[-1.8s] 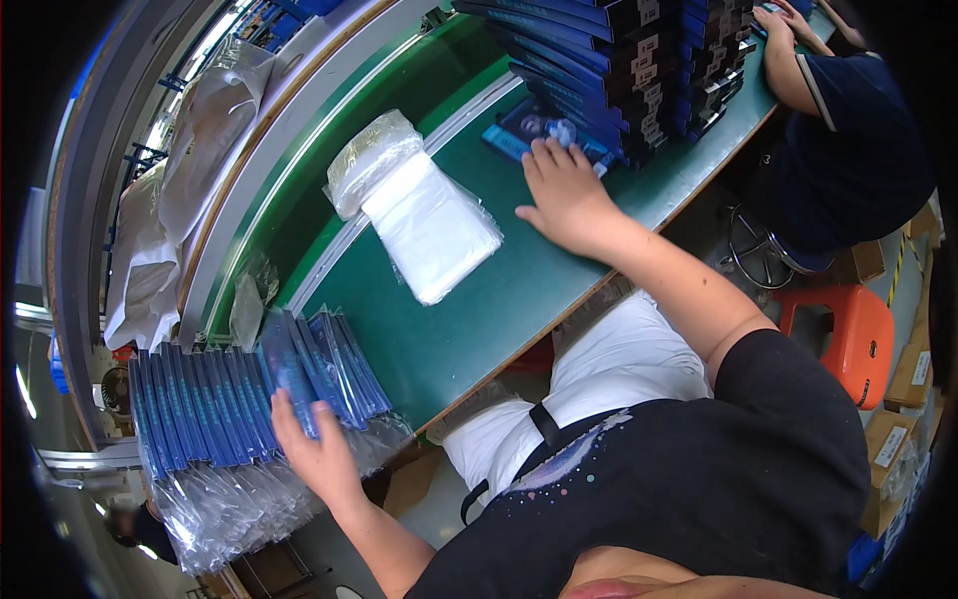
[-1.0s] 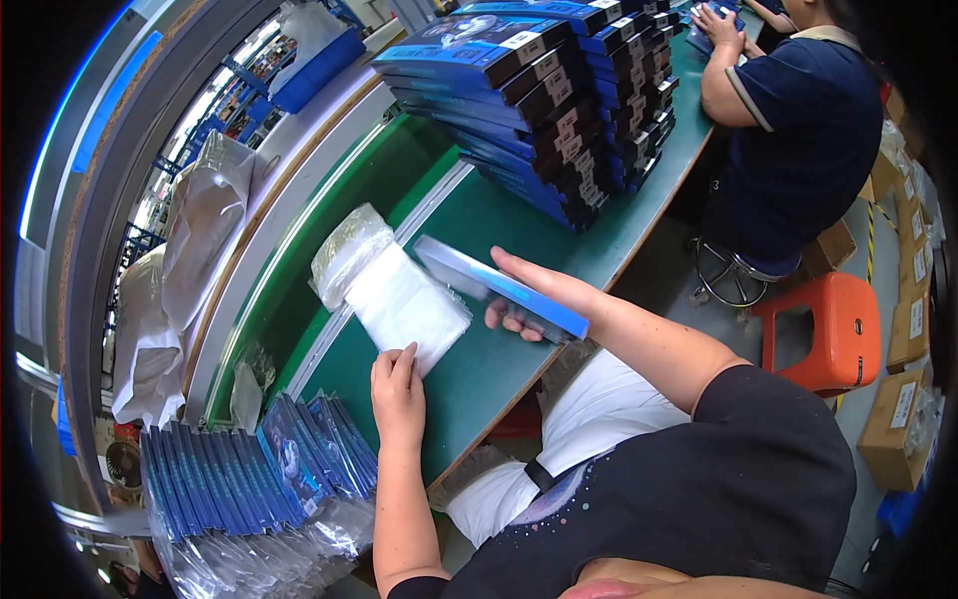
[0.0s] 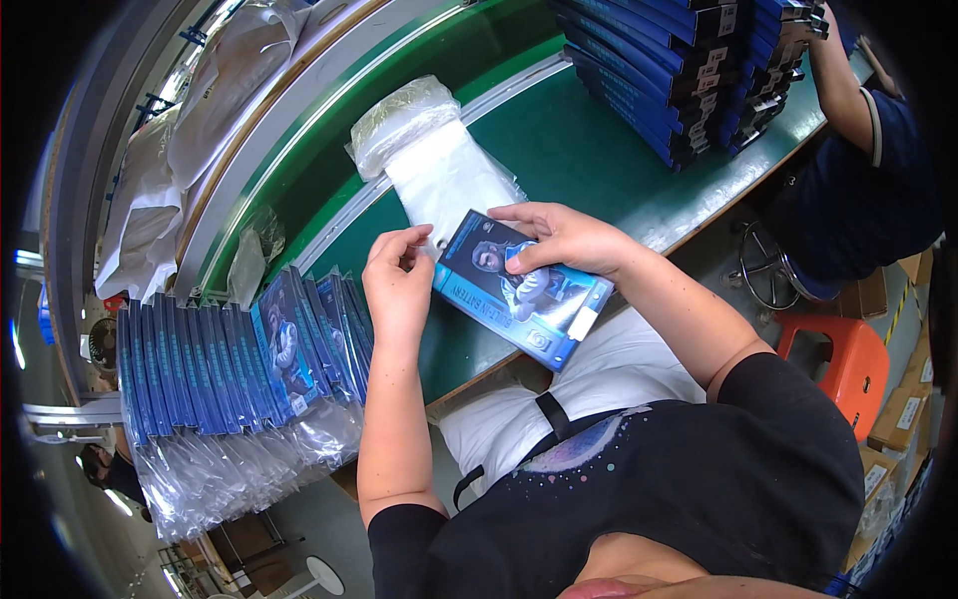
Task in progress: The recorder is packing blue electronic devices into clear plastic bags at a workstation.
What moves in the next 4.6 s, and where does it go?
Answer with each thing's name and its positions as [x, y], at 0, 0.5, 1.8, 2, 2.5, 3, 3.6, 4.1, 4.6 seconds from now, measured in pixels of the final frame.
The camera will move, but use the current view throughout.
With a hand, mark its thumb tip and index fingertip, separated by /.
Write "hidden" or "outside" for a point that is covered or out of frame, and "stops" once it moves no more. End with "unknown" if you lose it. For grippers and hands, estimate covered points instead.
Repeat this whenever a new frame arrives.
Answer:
blue battery box: [521, 289] [516, 285] [370, 262] [283, 334] [278, 341] stops
blue battery box: hidden hidden hidden hidden hidden [460, 179] [587, 212] [596, 200] [493, 306]
blue battery box: hidden hidden hidden hidden hidden [462, 215] [575, 149] [594, 187] [594, 187]
clear plastic bag: [452, 187] [453, 189] [371, 282] [287, 347] [281, 357] stops
clear plastic bag: hidden hidden hidden [460, 202] [460, 202] [460, 229] [467, 200] [457, 200] [446, 189]
left hand: [422, 253]/[423, 229] [431, 267]/[429, 237] [361, 336]/[318, 266] [310, 376]/[263, 339] [420, 312]/[391, 275] [447, 268]/[451, 249] [443, 258]/[447, 245] [443, 252]/[443, 238] [426, 251]/[420, 242]
right hand: [513, 267]/[493, 223] [516, 269]/[508, 211] [497, 331]/[397, 212] unknown

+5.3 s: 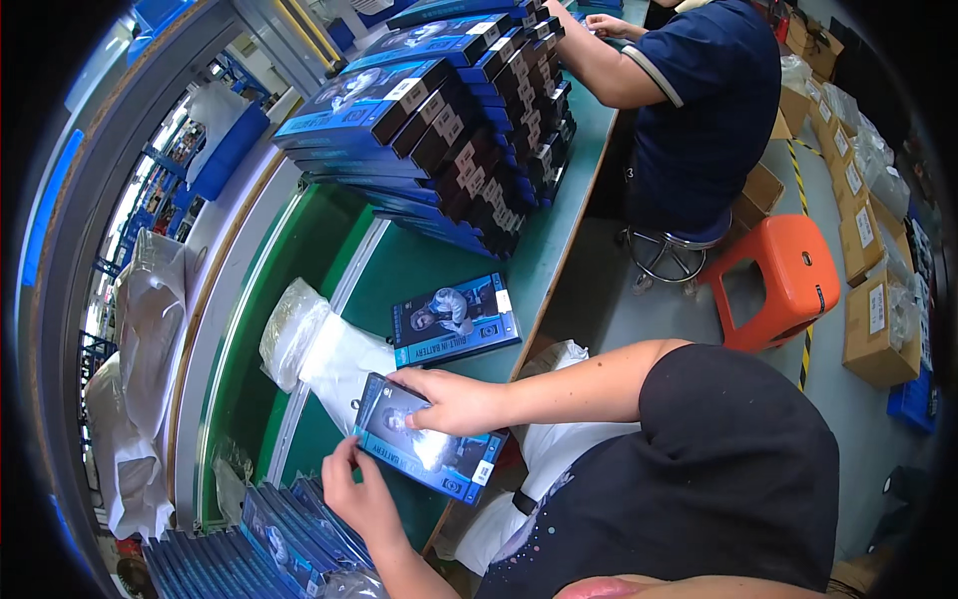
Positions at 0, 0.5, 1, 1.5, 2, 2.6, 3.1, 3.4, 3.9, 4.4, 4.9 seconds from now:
blue battery box: [427, 437] [395, 467] [478, 361] [398, 464] [260, 549] [274, 550] stops
blue battery box: [455, 319] [455, 319] [455, 319] [455, 319] [432, 327] [473, 328] [428, 431] [442, 422] [410, 443] [438, 429] [431, 419]
clear plastic bag: [352, 374] [364, 460] [475, 372] [398, 478] [268, 558] [284, 562] stops
left hand: [358, 452]/[352, 439] [332, 465]/[348, 438] [360, 494]/[411, 453] [400, 539]/[373, 492] [298, 572]/[268, 566] [378, 428]/[373, 407] [363, 423]/[358, 413] [356, 422]/[349, 413] [363, 430]/[353, 411] [353, 429]/[350, 420] [359, 435]/[354, 418]
right hand: [407, 421]/[388, 382] [453, 484]/[405, 437] [412, 472]/[383, 469] [411, 384]/[396, 373] [442, 345]/[425, 293] [454, 304]/[447, 345] [410, 407]/[392, 401] [418, 401]/[401, 397] [391, 418]/[371, 417] [411, 412]/[384, 385] [416, 399]/[391, 363]

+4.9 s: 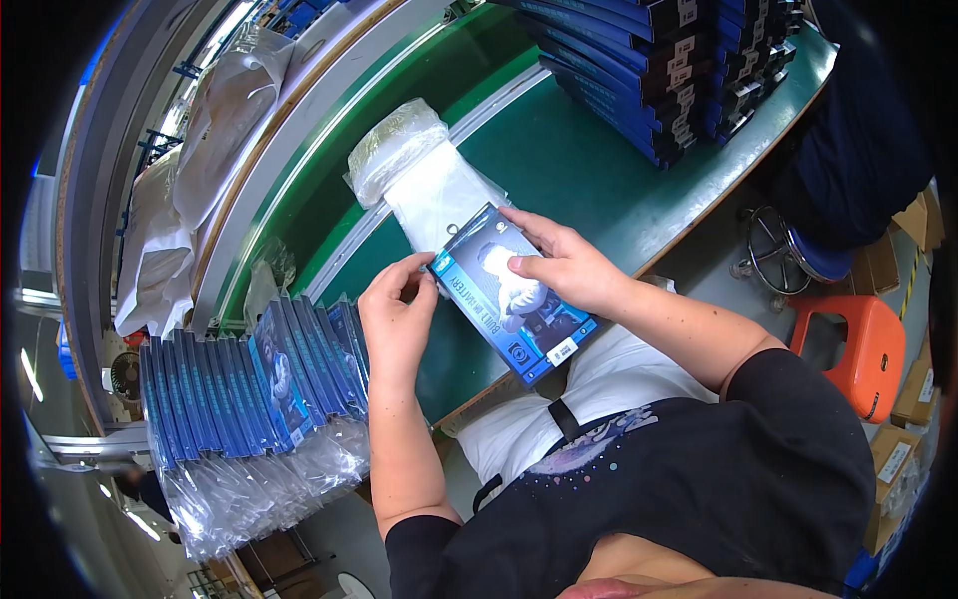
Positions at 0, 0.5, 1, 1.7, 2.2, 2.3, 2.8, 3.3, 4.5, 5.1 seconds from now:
blue battery box: [513, 292] [496, 302] [423, 219] [436, 325] [267, 389] [270, 378] stops
clear plastic bag: [445, 202] [425, 242] [420, 237] [427, 347] [274, 401] [275, 392] stops
clear plastic bag: hidden hidden hidden [411, 250] [411, 250] [411, 250] [411, 250] [411, 250] [421, 259] [444, 245]
left hand: [428, 279]/[429, 259] [424, 261]/[426, 239] [481, 321]/[511, 279] [416, 399]/[402, 322] [302, 457]/[252, 418] [295, 420]/[258, 391] [303, 450]/[256, 440] [336, 466]/[382, 419] [462, 309]/[461, 290] [475, 290]/[480, 270]
right hand: [509, 265]/[494, 216] [503, 284]/[507, 263] [518, 271]/[492, 165] [499, 267]/[478, 235] [410, 245]/[413, 247] [371, 300]/[389, 280] [355, 334]/[380, 323] [292, 257]/[321, 254] outside outside

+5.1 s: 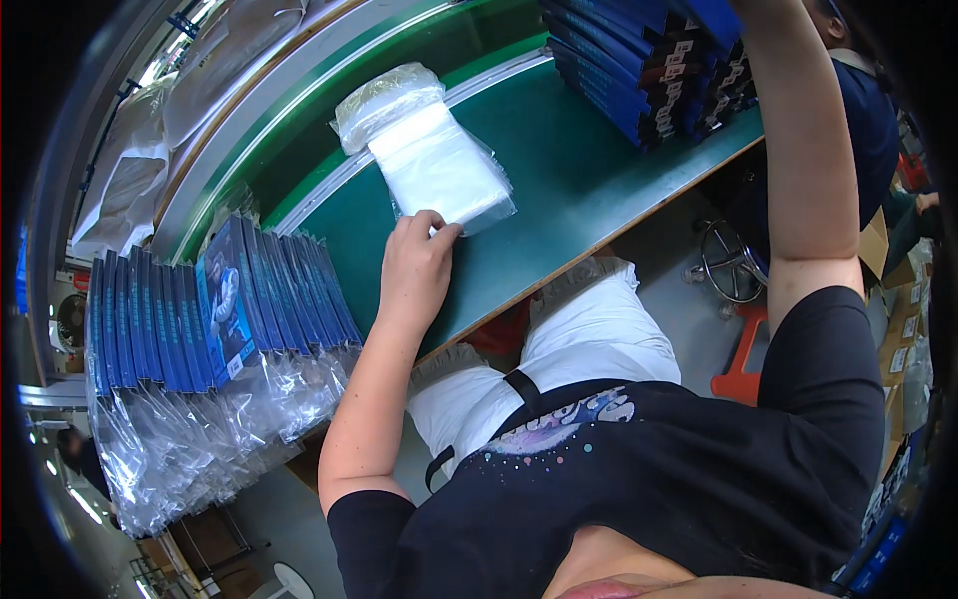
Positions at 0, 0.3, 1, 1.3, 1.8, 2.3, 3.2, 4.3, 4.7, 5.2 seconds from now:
blue battery box: [713, 18] [590, 181] [530, 273] [524, 272] [489, 273] [584, 193] [217, 268] [211, 306] stops
blue battery box: hidden hidden hidden hidden hidden hidden hidden [577, 119] [541, 260] [522, 244]
clear plastic bag: [442, 172] [437, 170] [440, 171] [445, 168] [431, 209] [583, 192] [225, 278] [215, 324] stops
clear plastic bag: hidden hidden hidden hidden hidden [445, 169] [445, 169] [443, 169] [429, 172] [422, 170]
left hand: [447, 243]/[454, 223] [448, 234]/[448, 229] [438, 245]/[442, 236] [441, 254]/[456, 223] [435, 236]/[448, 222] [465, 249]/[521, 242] [251, 381]/[171, 305] [429, 217]/[431, 194] [412, 216]/[417, 202] [419, 199]/[419, 197]
right hand: outside [585, 152]/[536, 164] [528, 239]/[508, 207] [520, 240]/[514, 201] [517, 293]/[500, 253] [605, 175]/[587, 164] [538, 149]/[517, 109] [576, 71]/[505, 109] [539, 214]/[486, 209] [497, 213]/[474, 199]

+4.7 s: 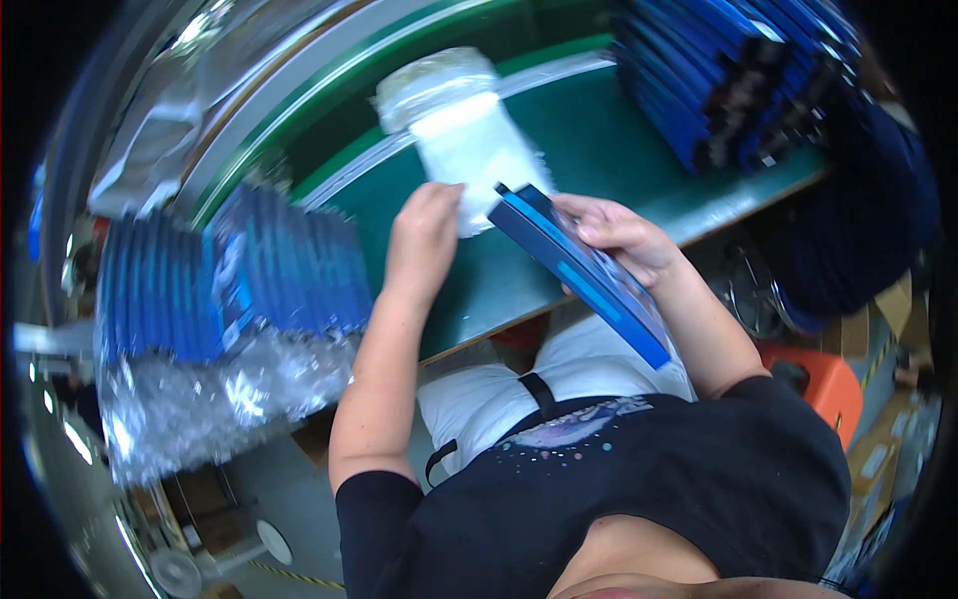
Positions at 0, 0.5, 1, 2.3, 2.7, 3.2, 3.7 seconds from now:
blue battery box: [581, 274] [559, 254] [546, 224] [471, 200] [639, 300] [518, 271] [246, 257]
clear plastic bag: [479, 162] [469, 158] [468, 151] [443, 164] [633, 307] [514, 284] [239, 277]
left hand: [454, 204]/[461, 189] [463, 186]/[463, 184] [460, 170]/[461, 169] [500, 229]/[500, 199] [461, 279]/[538, 282] [451, 342]/[455, 269] [241, 340]/[215, 277]
right hand: [587, 228]/[533, 211] [543, 217]/[521, 197] [527, 187]/[507, 185] [546, 284]/[539, 154] [622, 252]/[634, 196] [595, 193]/[581, 175] [421, 240]/[438, 224]

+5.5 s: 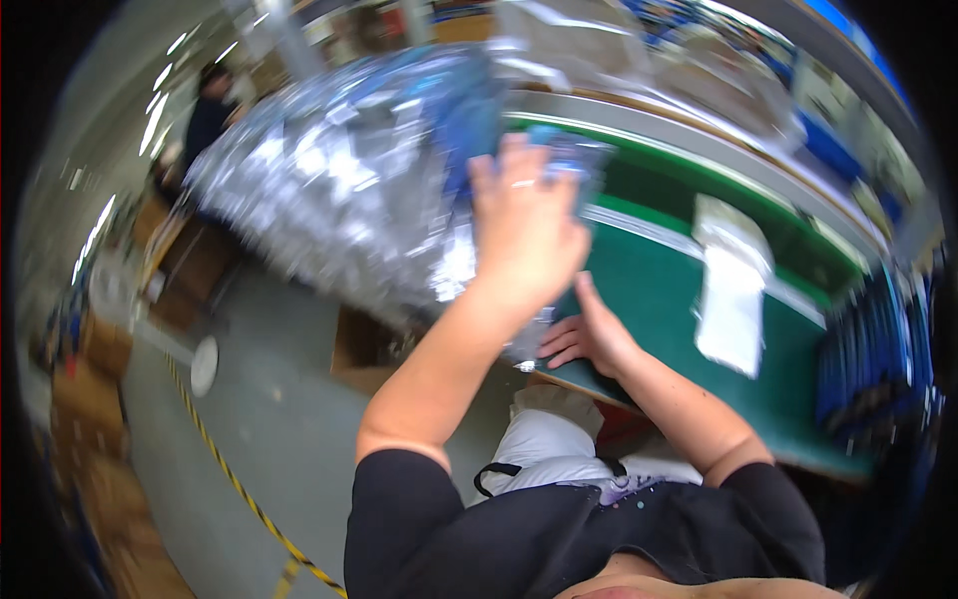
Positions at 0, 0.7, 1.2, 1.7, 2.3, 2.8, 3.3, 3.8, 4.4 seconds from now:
blue battery box: [516, 157] [561, 179] [561, 179] [561, 179] [561, 179] [561, 179] [561, 179] [561, 179] hidden
blue battery box: hidden [878, 318] [813, 387] [724, 401] [720, 383] [728, 395] [784, 323] [792, 322] [536, 166]
blue battery box: hidden hidden hidden hidden hidden hidden [928, 351] [928, 351] [920, 330]
clear plastic bag: [512, 172] [554, 194] [554, 194] [554, 194] [554, 194] [554, 194] [554, 194] [554, 194] hidden
clear plastic bag: [732, 311] [733, 314] [737, 321] [739, 308] [741, 298] [752, 320] [779, 331] [793, 332] [538, 178]
left hand: [566, 218]/[564, 178] [692, 335]/[706, 334] [710, 329]/[714, 323] [705, 306]/[700, 302] [691, 314]/[699, 310] [703, 341]/[703, 323] [743, 353]/[753, 364] [718, 318]/[730, 291] [531, 189]/[523, 137]
right hand: [585, 275]/[550, 325] [870, 309]/[892, 292] [827, 368]/[802, 362] [750, 380]/[727, 354] [740, 368]/[746, 337] [742, 383]/[741, 390] [769, 392]/[806, 344] [796, 401]/[820, 364] [907, 325]/[922, 324]

